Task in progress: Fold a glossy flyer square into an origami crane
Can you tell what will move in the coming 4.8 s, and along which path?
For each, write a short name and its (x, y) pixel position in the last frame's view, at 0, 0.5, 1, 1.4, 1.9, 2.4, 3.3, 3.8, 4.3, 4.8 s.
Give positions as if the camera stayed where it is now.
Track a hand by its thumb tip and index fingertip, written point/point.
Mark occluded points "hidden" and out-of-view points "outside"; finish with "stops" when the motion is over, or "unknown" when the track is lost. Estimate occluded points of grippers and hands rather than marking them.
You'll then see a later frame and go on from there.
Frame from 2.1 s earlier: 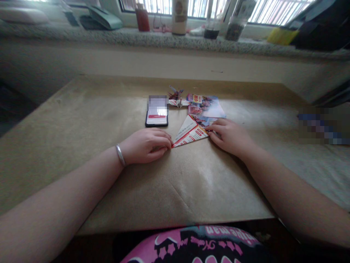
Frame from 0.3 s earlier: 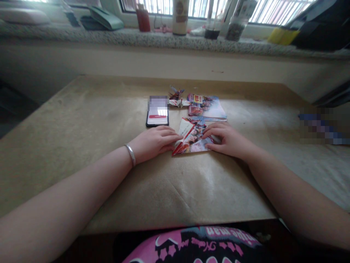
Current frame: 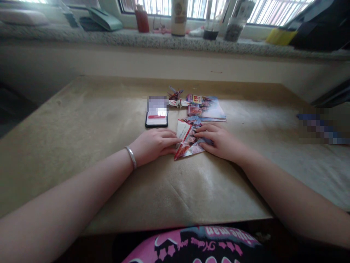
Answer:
left hand: (178, 150)/(182, 142) (180, 150)/(184, 151) (179, 148)/(181, 146) (178, 146)/(178, 144) (177, 147)/(178, 145) (173, 141)/(181, 133) (175, 155)/(185, 145) (171, 144)/(170, 136) (172, 144)/(173, 138) (173, 146)/(173, 145)
right hand: (201, 144)/(193, 137) (201, 139)/(190, 134) (199, 140)/(190, 131) (198, 140)/(188, 130) (196, 139)/(187, 129) (194, 145)/(180, 138) (203, 150)/(195, 147) (213, 144)/(208, 144) (210, 144)/(205, 145) (212, 139)/(207, 141)

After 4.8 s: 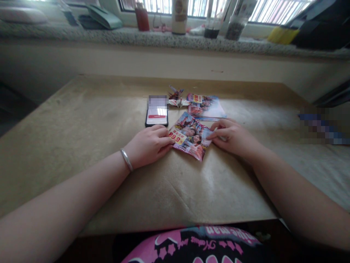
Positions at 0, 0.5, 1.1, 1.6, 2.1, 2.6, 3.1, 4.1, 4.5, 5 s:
left hand: (173, 145)/(173, 144) (173, 152)/(183, 143) (175, 157)/(184, 149) (177, 166)/(191, 156) (179, 165)/(192, 153) (179, 166)/(193, 155) (180, 165)/(194, 153) (182, 168)/(195, 154) unknown
right hand: (213, 138)/(207, 140) (210, 140)/(206, 140) (210, 142)/(205, 143) (207, 143)/(205, 143) (206, 137)/(203, 138) (207, 136)/(204, 135) (205, 133)/(203, 132) (204, 124)/(211, 115) (203, 122)/(211, 127) (206, 119)/(211, 129)

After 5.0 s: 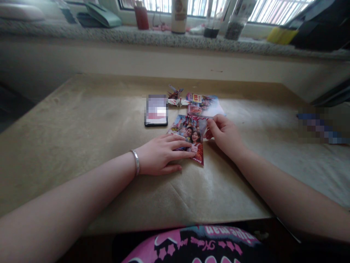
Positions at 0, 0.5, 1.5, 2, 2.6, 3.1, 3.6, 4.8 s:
left hand: (182, 168)/(196, 155) (183, 160)/(195, 150) (185, 163)/(194, 148) (185, 160)/(193, 146) (187, 158)/(190, 147) (183, 152)/(187, 144) (184, 155)/(188, 142) (185, 149)/(182, 142)
right hand: (206, 120)/(211, 129) (201, 126)/(209, 126) (198, 133)/(197, 121) (197, 133)/(203, 121) (198, 136)/(202, 135) (198, 135)/(203, 134) (198, 136)/(206, 135) (199, 131)/(204, 131)

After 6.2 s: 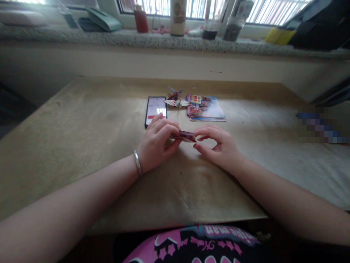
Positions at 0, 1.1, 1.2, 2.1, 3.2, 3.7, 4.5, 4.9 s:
glossy flyer square: (186, 136) (192, 129) (193, 129) (198, 124) (196, 127) (197, 125) (194, 125) (193, 125)
left hand: (179, 139)/(177, 138) (198, 130)/(196, 130) (198, 131)/(197, 131) (198, 127)/(199, 126) (189, 131)/(192, 130) (189, 131)/(191, 128) (193, 132)/(191, 133) (191, 132)/(191, 133)
right hand: (194, 145)/(190, 140) (199, 130)/(202, 133) (198, 132)/(200, 134) (204, 129)/(202, 127) (206, 133)/(209, 134) (208, 128)/(207, 130) (201, 134)/(200, 135) (201, 133)/(201, 136)

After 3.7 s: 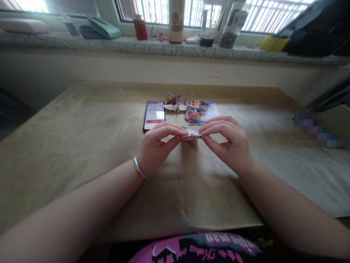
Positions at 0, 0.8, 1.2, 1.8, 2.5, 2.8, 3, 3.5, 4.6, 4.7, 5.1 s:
left hand: (185, 139)/(187, 136) (189, 140)/(187, 140) (188, 139)/(187, 140) (190, 141)/(188, 141) (188, 140)/(186, 143) (187, 140)/(186, 144) (189, 142)/(187, 143) (188, 140)/(184, 141) (183, 135)/(182, 133) (179, 133)/(179, 134) (179, 137)/(180, 139)
right hand: (204, 136)/(203, 138) (197, 141)/(195, 143) (197, 140)/(197, 143) (196, 142)/(194, 145) (194, 142)/(194, 144) (198, 142)/(196, 144) (196, 142)/(194, 145) (198, 140)/(196, 143) (203, 136)/(201, 139) (203, 137)/(202, 140) (204, 130)/(207, 120)

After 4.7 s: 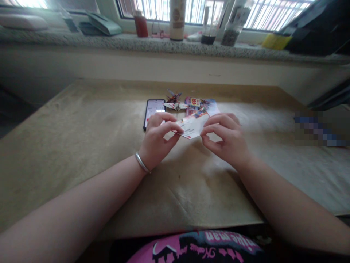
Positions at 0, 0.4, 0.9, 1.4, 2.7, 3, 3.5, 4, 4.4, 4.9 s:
glossy flyer square: (192, 126) (191, 128) (193, 130) (191, 125) (191, 134) (191, 135) (189, 134) (187, 133) stops
left hand: (181, 131)/(181, 132) (181, 135)/(182, 137) (181, 137)/(184, 145) (180, 141)/(185, 141) (185, 154)/(192, 147) (186, 155)/(194, 148) (187, 158)/(191, 155) (188, 155)/(191, 155) (186, 158)/(195, 157) (185, 157)/(193, 158)
right hand: (205, 135)/(204, 138) (205, 128)/(208, 118) (204, 128)/(207, 113) (205, 132)/(204, 132) (212, 140)/(209, 142) (207, 143)/(203, 141) (206, 140)/(201, 141) (203, 136)/(201, 139) (203, 141)/(201, 142) (201, 137)/(201, 137)

